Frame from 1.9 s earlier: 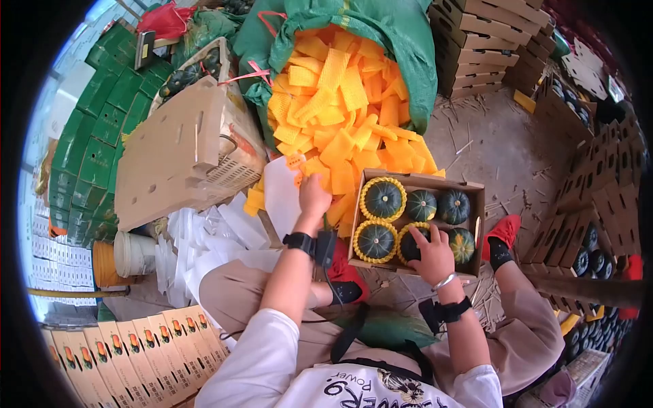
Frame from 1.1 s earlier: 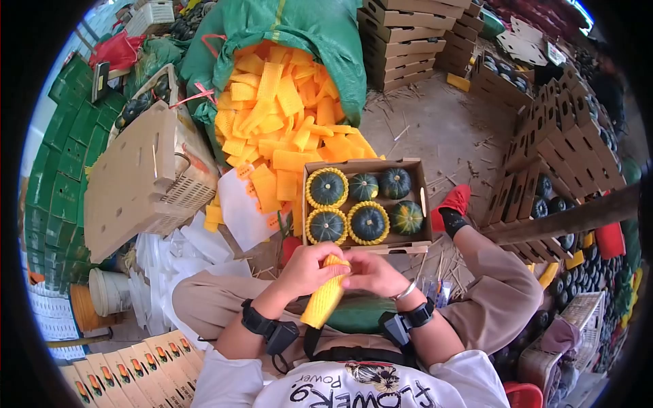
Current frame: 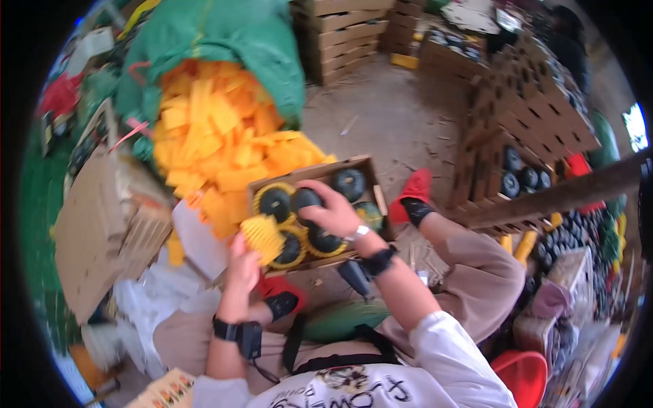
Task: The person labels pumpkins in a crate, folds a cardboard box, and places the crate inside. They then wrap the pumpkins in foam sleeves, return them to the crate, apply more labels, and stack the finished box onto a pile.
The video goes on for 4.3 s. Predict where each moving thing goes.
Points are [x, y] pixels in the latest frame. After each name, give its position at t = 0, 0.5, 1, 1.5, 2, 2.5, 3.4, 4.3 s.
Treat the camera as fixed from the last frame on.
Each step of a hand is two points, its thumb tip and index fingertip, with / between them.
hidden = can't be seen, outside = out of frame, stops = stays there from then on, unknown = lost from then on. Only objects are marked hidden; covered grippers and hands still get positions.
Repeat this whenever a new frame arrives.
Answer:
dark green pumpkin: [306, 202] [299, 272] [288, 261] [313, 182] [316, 190] [312, 192] stops
dark green pumpkin: [349, 184] [349, 184] [349, 184] [349, 184] [349, 184] [349, 184] [349, 184] [319, 244]
yellow foam net sleeve: [262, 238] [280, 246] [296, 283] [327, 186] [327, 187] [309, 204] stops
yellow foam net sleeve: hidden hidden hidden hidden hidden hidden [340, 261] [306, 221]
left hand: [264, 241]/[260, 224] [292, 289]/[281, 245] [291, 272]/[276, 239] [324, 192]/[310, 166] [328, 208]/[317, 178] [221, 180]/[222, 175] [325, 308]/[322, 289] [316, 254]/[303, 227]
right hand: [305, 212]/[300, 188] [317, 240]/[306, 239] [321, 235]/[303, 228] [311, 234]/[317, 218] [333, 215]/[325, 206] [318, 213]/[307, 187] [360, 263]/[352, 255] [334, 232]/[323, 221]

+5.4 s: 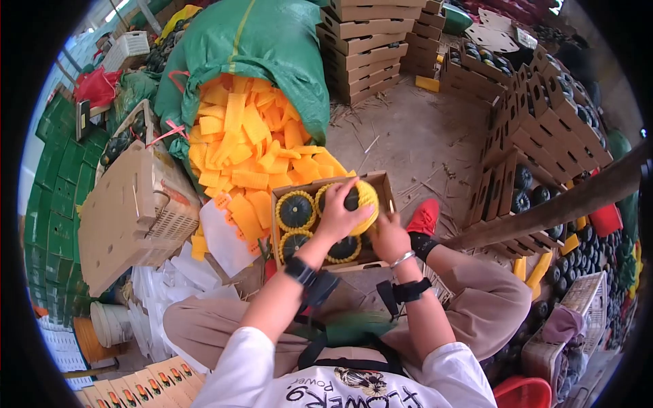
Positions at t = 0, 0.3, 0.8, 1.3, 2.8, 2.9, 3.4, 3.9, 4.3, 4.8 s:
dark green pumpkin: [355, 202] [374, 197] [366, 196] stops
green pumpkin with orange patch: [375, 232] [375, 232] [375, 232] [375, 232] [375, 232] [375, 232] [374, 229] [361, 273] [358, 276] [370, 281]
yellow foam net sleeve: [367, 207] [385, 203] [366, 188] [370, 213] stops
yellow foam net sleeve: hidden hidden hidden hidden [351, 315] [370, 288] [321, 236] [335, 256] [355, 303] [372, 304]
left hand: [369, 211]/[353, 181] [383, 210]/[382, 184] [345, 208]/[353, 191] [295, 166]/[302, 157] [353, 299]/[349, 296] [350, 297]/[353, 286] [320, 244]/[321, 235] [354, 284]/[353, 248] [354, 286]/[349, 252] [364, 288]/[362, 258]
right hand: [372, 226]/[378, 212] [370, 243]/[376, 225] [373, 207]/[371, 190] [369, 212]/[367, 191] [358, 294]/[353, 285] [389, 262]/[379, 259] [367, 241]/[371, 222] [393, 244]/[383, 236] [385, 250]/[383, 246] [399, 253]/[374, 248]

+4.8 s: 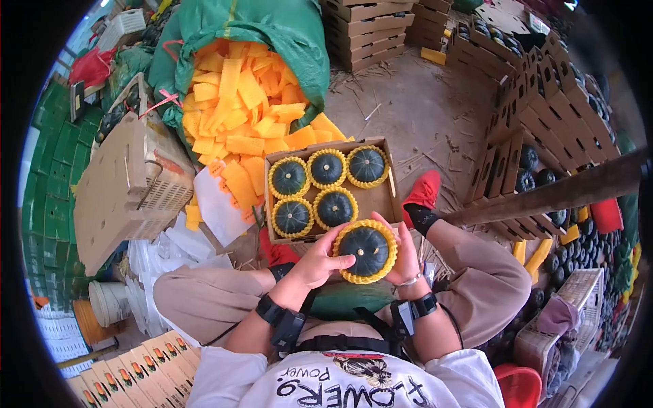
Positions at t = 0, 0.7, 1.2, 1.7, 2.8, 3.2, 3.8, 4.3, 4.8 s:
dark green pumpkin: [366, 165] [366, 165] [366, 165] [361, 162] [384, 215] [373, 230] [365, 225] [372, 159] [371, 163]
green pumpkin with orange patch: [364, 251] [380, 202] [378, 203] [370, 203] stops
yellow foam net sleeve: [366, 184] [366, 184] [366, 184] [357, 156] [364, 194] [363, 200] [384, 231] [383, 162] [382, 168]
yellow foam net sleeve: [365, 276] [394, 205] [388, 214] [358, 219] stops
left hand: [358, 259]/[357, 226] [387, 221]/[389, 189] [367, 218]/[369, 190] [341, 185]/[348, 173] [379, 225]/[378, 197] [355, 225]/[375, 207] [367, 237]/[359, 186] [381, 172]/[384, 142] [373, 176]/[377, 154]
right hand: [397, 222]/[370, 217] [397, 216]/[395, 211] [400, 196]/[402, 181] [358, 171]/[364, 144] [416, 196]/[403, 194] [389, 202]/[377, 200] [391, 198]/[364, 196] [361, 202]/[369, 188] [366, 214]/[368, 188]

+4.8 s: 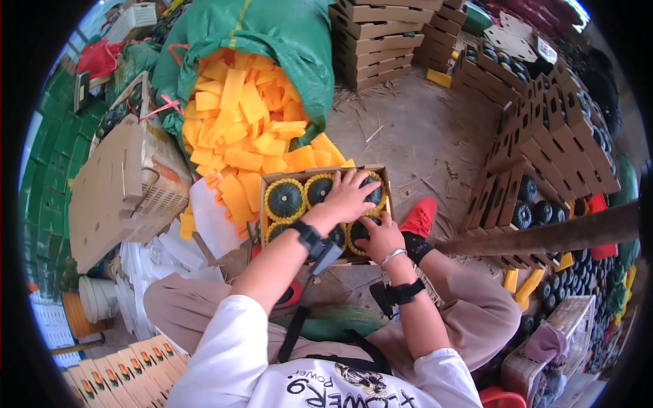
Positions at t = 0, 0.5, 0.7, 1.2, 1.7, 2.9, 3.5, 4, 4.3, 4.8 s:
yellow foam net sleeve: [380, 197] [365, 208] stops
white sticker backing sheet: [217, 215] [217, 215] [216, 214] [198, 217] [256, 258] [214, 242] [232, 255] [241, 283] [248, 282] [197, 233]
orange label sticker: hidden hidden hidden hidden [248, 225] [277, 196] stops
orange label sticker: hidden hidden hidden hidden [250, 273] [202, 225] [224, 236] [240, 258] [249, 269] [274, 237]
orange label sticker: hidden hidden hidden hidden [218, 318] [194, 246] [205, 280] [222, 295] [232, 296] [185, 247]
orange label sticker: hidden hidden hidden hidden [246, 326] [230, 269] [245, 312] [253, 322] [252, 324] [221, 264]
left hand: [370, 205]/[375, 183] [213, 234]/[210, 238] [214, 230]/[205, 238] [186, 262]/[193, 235] [224, 274]/[222, 236] [188, 232]/[191, 222] [217, 237]/[204, 215] [232, 269]/[242, 268] [240, 282]/[244, 271] [182, 242]/[183, 234]
right hand: [360, 243]/[364, 217] [352, 233]/[357, 211] [335, 239]/[338, 218] [256, 236]/[247, 230] [239, 264]/[266, 218] [277, 209]/[278, 193] [231, 273]/[219, 247] [241, 282]/[236, 260] [253, 274]/[256, 267] [277, 252]/[273, 245]

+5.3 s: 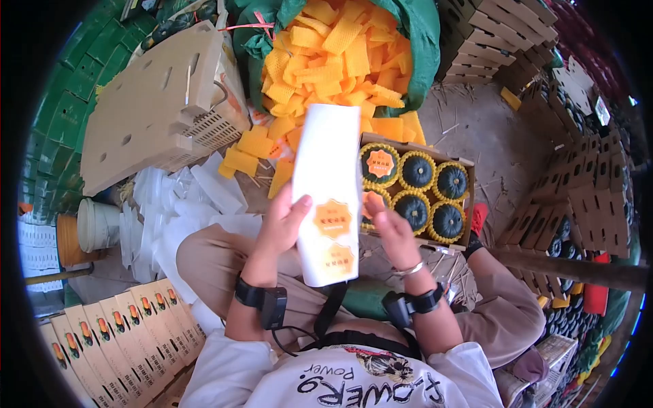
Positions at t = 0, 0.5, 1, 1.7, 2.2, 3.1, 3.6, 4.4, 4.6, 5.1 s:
white sticker backing sheet: [330, 194] [384, 195] [360, 215] [318, 147] [325, 160] [317, 172] [286, 112] hidden hidden hidden
orange label sticker: [332, 218] [374, 218] [396, 193] [416, 169] stops
orange label sticker: [339, 258] [354, 258] [360, 254] [320, 197] [332, 199] [431, 188] [471, 184] [455, 179] stops
left hand: [310, 197]/[310, 178] [342, 209]/[350, 215] [355, 239]/[359, 234] [296, 176]/[295, 164] [315, 181]/[299, 155] [347, 226]/[365, 191] [228, 203]/[221, 183] [146, 222]/[149, 213] [219, 146]/[225, 139] [294, 191]/[295, 192]
right hand: [373, 216]/[371, 197] [377, 230]/[416, 189] [372, 239]/[370, 227] [420, 169]/[422, 160] [386, 196]/[392, 168] [362, 233]/[358, 230] [479, 189]/[481, 188] [456, 184]/[454, 180] [439, 189]/[456, 166] [436, 191]/[444, 165]

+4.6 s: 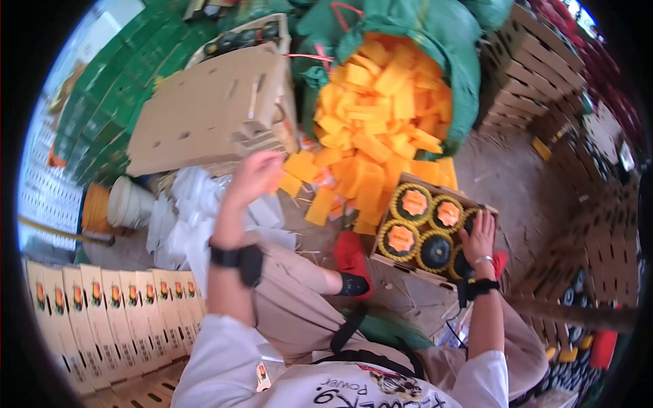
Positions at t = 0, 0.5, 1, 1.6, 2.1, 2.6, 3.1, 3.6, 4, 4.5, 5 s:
stack of orange sticker sheets: hidden [333, 204] [334, 195] [332, 186] [336, 176] [341, 169] [330, 132] [294, 216] [306, 225] stops
strip of orange stickers: hidden hidden hidden hidden hidden hidden hidden hidden hidden [290, 190] [349, 240]
left hand: [277, 162]/[282, 158] [331, 217]/[331, 218] [341, 203]/[318, 203] [335, 202]/[318, 204] [328, 177]/[323, 174] [335, 162]/[340, 159] [312, 143]/[308, 143] [255, 217]/[259, 216] [274, 222]/[275, 227] [291, 182]/[292, 190] [353, 282]/[351, 280]

